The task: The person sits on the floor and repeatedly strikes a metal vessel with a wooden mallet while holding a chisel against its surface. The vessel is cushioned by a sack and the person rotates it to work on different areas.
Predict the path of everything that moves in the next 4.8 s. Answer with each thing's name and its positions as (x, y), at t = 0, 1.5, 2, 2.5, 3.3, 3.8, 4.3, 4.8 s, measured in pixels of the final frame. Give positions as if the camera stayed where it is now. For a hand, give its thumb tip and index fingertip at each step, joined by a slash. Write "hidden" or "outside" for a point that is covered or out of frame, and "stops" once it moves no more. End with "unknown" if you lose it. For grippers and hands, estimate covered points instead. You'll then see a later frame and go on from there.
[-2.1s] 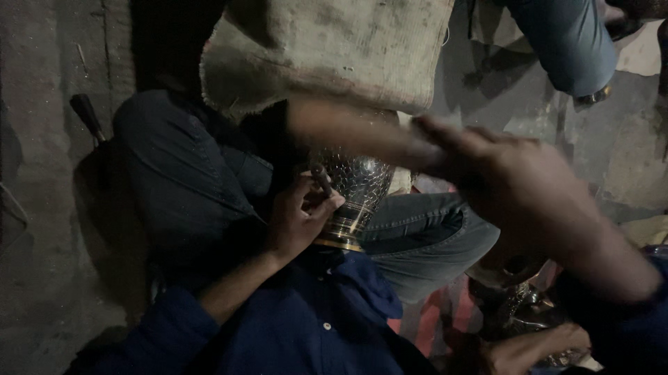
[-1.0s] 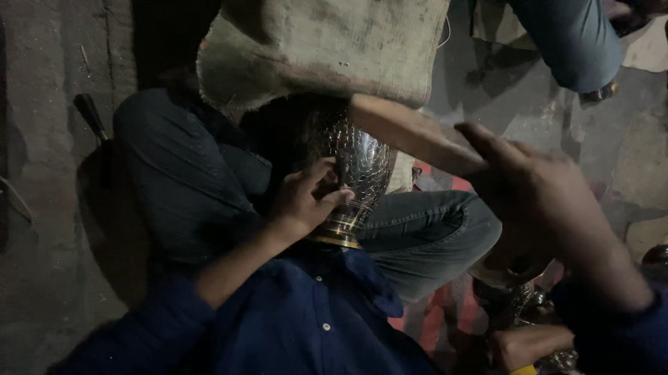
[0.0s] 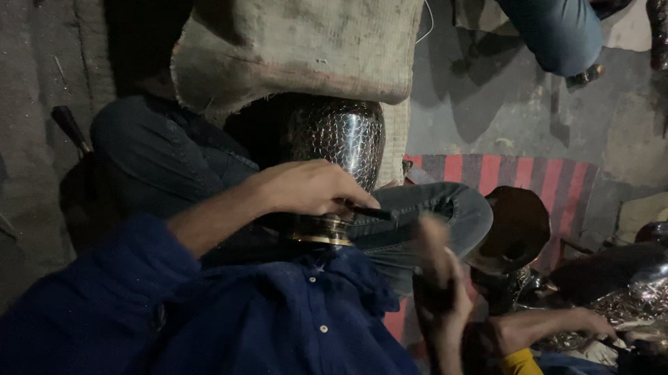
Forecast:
flat wooden mallet stick: (438, 266) (415, 145) (436, 124) (432, 193) (436, 273) (375, 264) (408, 262) (411, 269)
dark metal chisel: (364, 210) (315, 182) (325, 182) (347, 185) (366, 195) (381, 212) (376, 215) (378, 221)
left hand: (348, 216)/(381, 206) (329, 198)/(320, 182) (337, 200)/(326, 178) (346, 208)/(357, 175) (350, 210)/(383, 194) (363, 223)/(394, 208) (359, 223)/(389, 212) (352, 228)/(386, 220)
right hand: (418, 277)/(450, 251) (444, 183)/(432, 117) (441, 172)/(441, 101) (459, 219)/(456, 176) (402, 300)/(444, 272) (358, 297)/(381, 259) (379, 299)/(414, 264) (375, 303)/(407, 277)

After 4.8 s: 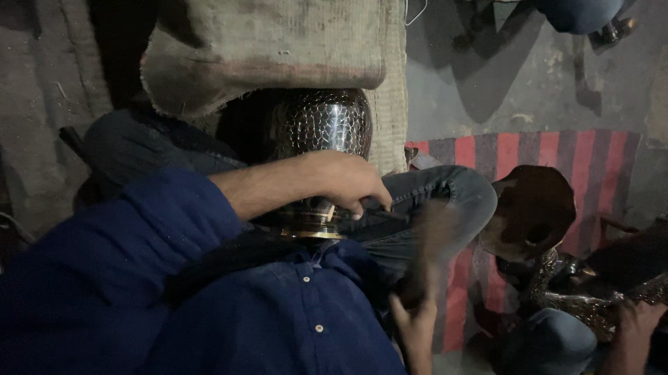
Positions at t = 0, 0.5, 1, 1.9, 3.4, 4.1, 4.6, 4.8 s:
flat wooden mallet stick: (426, 260) (423, 277) (426, 285) (429, 282) (431, 233) (412, 258) (436, 227) (449, 215)
dark metal chisel: (380, 213) (377, 219) (374, 217) (368, 215) (366, 191) (376, 202) (366, 186) (361, 183)
left hand: (353, 221)/(388, 211) (351, 225)/(384, 217) (348, 224)/(380, 214) (345, 222)/(373, 213) (358, 209)/(382, 186) (357, 215)/(386, 196) (357, 206)/(378, 182) (355, 202)/(371, 171)
right hand: (390, 297)/(422, 269) (388, 301)/(427, 271) (393, 297)/(438, 277) (400, 299)/(448, 273) (413, 274)/(441, 231) (384, 295)/(420, 263) (423, 272)/(447, 226) (436, 262)/(459, 206)

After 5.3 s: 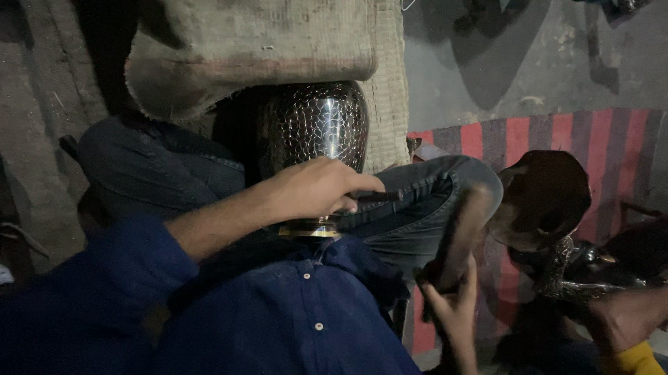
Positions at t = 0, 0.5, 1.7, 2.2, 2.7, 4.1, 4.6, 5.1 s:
flat wooden mallet stick: (455, 248) (412, 258) (442, 225) (443, 268) (398, 251) (443, 177) (454, 204) (436, 243)
dark metal chisel: (374, 197) (372, 213) (368, 180) (373, 210) (376, 201) (336, 170) (362, 182) (370, 203)
left hand: (358, 210)/(385, 190) (351, 226)/(383, 216) (356, 204)/(374, 179) (350, 221)/(382, 209) (355, 214)/(394, 193) (346, 193)/(346, 156) (352, 203)/(368, 168) (350, 214)/(380, 194)
right hand: (422, 282)/(463, 247) (391, 297)/(424, 260) (442, 266)/(462, 222) (405, 295)/(449, 265) (401, 300)/(422, 250) (445, 217)/(466, 164) (458, 242)/(476, 201) (430, 274)/(455, 242)

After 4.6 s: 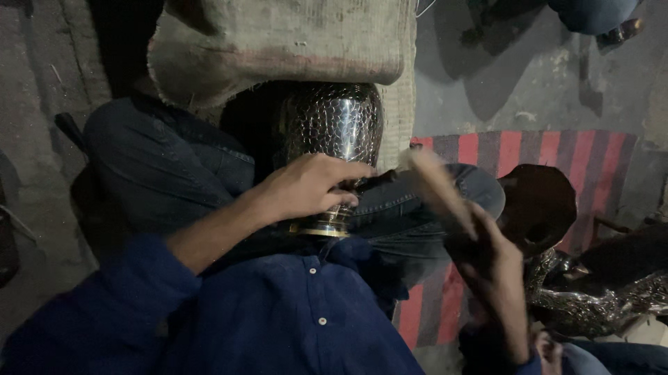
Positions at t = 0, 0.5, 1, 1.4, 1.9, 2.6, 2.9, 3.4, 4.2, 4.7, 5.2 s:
flat wooden mallet stick: (451, 210) (430, 247) (415, 246) (440, 245) (477, 203) (450, 254) (431, 273) (403, 239) (498, 199) (427, 168) (430, 171)
dark metal chisel: (369, 183) (376, 205) (376, 197) (378, 200) (349, 179) (370, 205) (369, 218) (372, 195) (350, 181) (316, 177) (337, 177)
left hand: (358, 204)/(376, 171) (356, 215)/(386, 197) (358, 214)/(390, 193) (358, 208)/(388, 192) (351, 198)/(357, 166) (350, 213)/(382, 199) (347, 224)/(379, 215) (352, 210)/(384, 190) (348, 199)/(358, 170) (333, 186)/(325, 167) (350, 191)/(338, 165)
right hand: (452, 248)/(473, 209) (423, 276)/(449, 247) (402, 289)/(431, 254) (421, 279)/(449, 245) (455, 240)/(477, 197) (429, 272)/(470, 243) (410, 283)/(436, 259) (413, 277)/(424, 236) (457, 238)/(489, 200) (464, 188)/(453, 144) (447, 189)/(447, 154)

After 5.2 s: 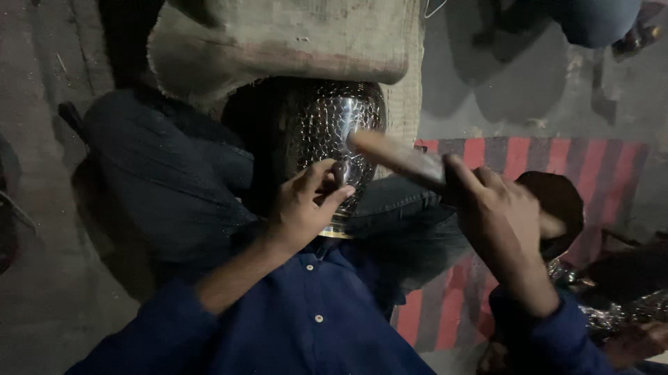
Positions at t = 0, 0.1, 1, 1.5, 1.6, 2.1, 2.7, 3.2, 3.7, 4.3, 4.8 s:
flat wooden mallet stick: (433, 174) (433, 172) (473, 185) (463, 183) (454, 184) (461, 169) (451, 162) (477, 180) (460, 169) (439, 159) (468, 175)
dark metal chisel: (338, 177) (338, 177) (364, 173) (371, 171) (362, 168) (338, 174) (335, 170) (365, 170) (351, 168) (327, 172) (355, 167)
left hand: (351, 192)/(340, 164) (349, 193)/(338, 166) (360, 193)/(373, 158) (358, 191)/(376, 162) (356, 189)/(366, 160) (345, 192)/(339, 160) (347, 187)/(336, 161) (356, 191)/(369, 162) (353, 189)/(355, 156) (341, 188)/(326, 168) (355, 190)/(361, 156)
right hand: (450, 194)/(451, 158) (464, 190)/(449, 150) (465, 219)/(488, 171) (459, 227)/(482, 175) (462, 216)/(474, 173) (468, 196)/(483, 137) (464, 189)/(476, 127) (457, 224)/(483, 166) (469, 200)/(476, 147) (476, 187)/(464, 121) (502, 205)/(494, 157)

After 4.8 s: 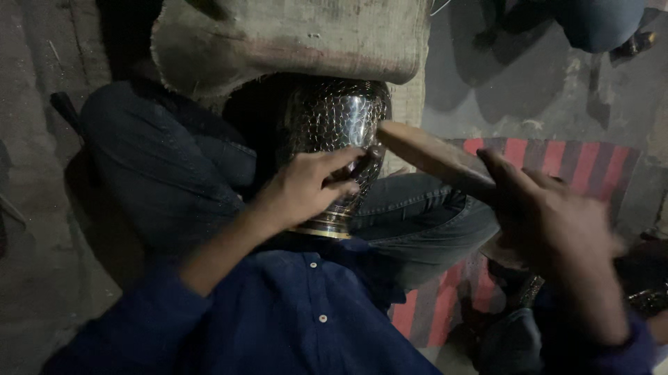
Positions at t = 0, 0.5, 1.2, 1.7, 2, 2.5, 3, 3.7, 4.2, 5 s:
flat wooden mallet stick: (470, 177) (473, 178) (442, 151) (472, 154) (460, 188) (470, 164) (444, 231) (372, 228) stops
dark metal chisel: (358, 167) (372, 172) (323, 166) (352, 168) (362, 167) (357, 165) (245, 115) (238, 132) (245, 129) (258, 155)
left hand: (358, 190)/(364, 156) (362, 192)/(376, 162) (341, 181)/(328, 156) (354, 189)/(354, 152) (356, 189)/(370, 155) (352, 188)/(360, 150) (272, 135)/(258, 101) (258, 127)/(268, 115) (265, 123)/(277, 111) (272, 139)/(275, 124)
right hand: (502, 207)/(495, 159) (482, 205)/(485, 161) (482, 176)/(473, 120) (499, 191)/(482, 144) (490, 207)/(474, 168) (516, 169)/(489, 155) (442, 273)/(475, 227) (272, 221)/(249, 206) (313, 226)/(303, 209) (297, 238)/(291, 227)

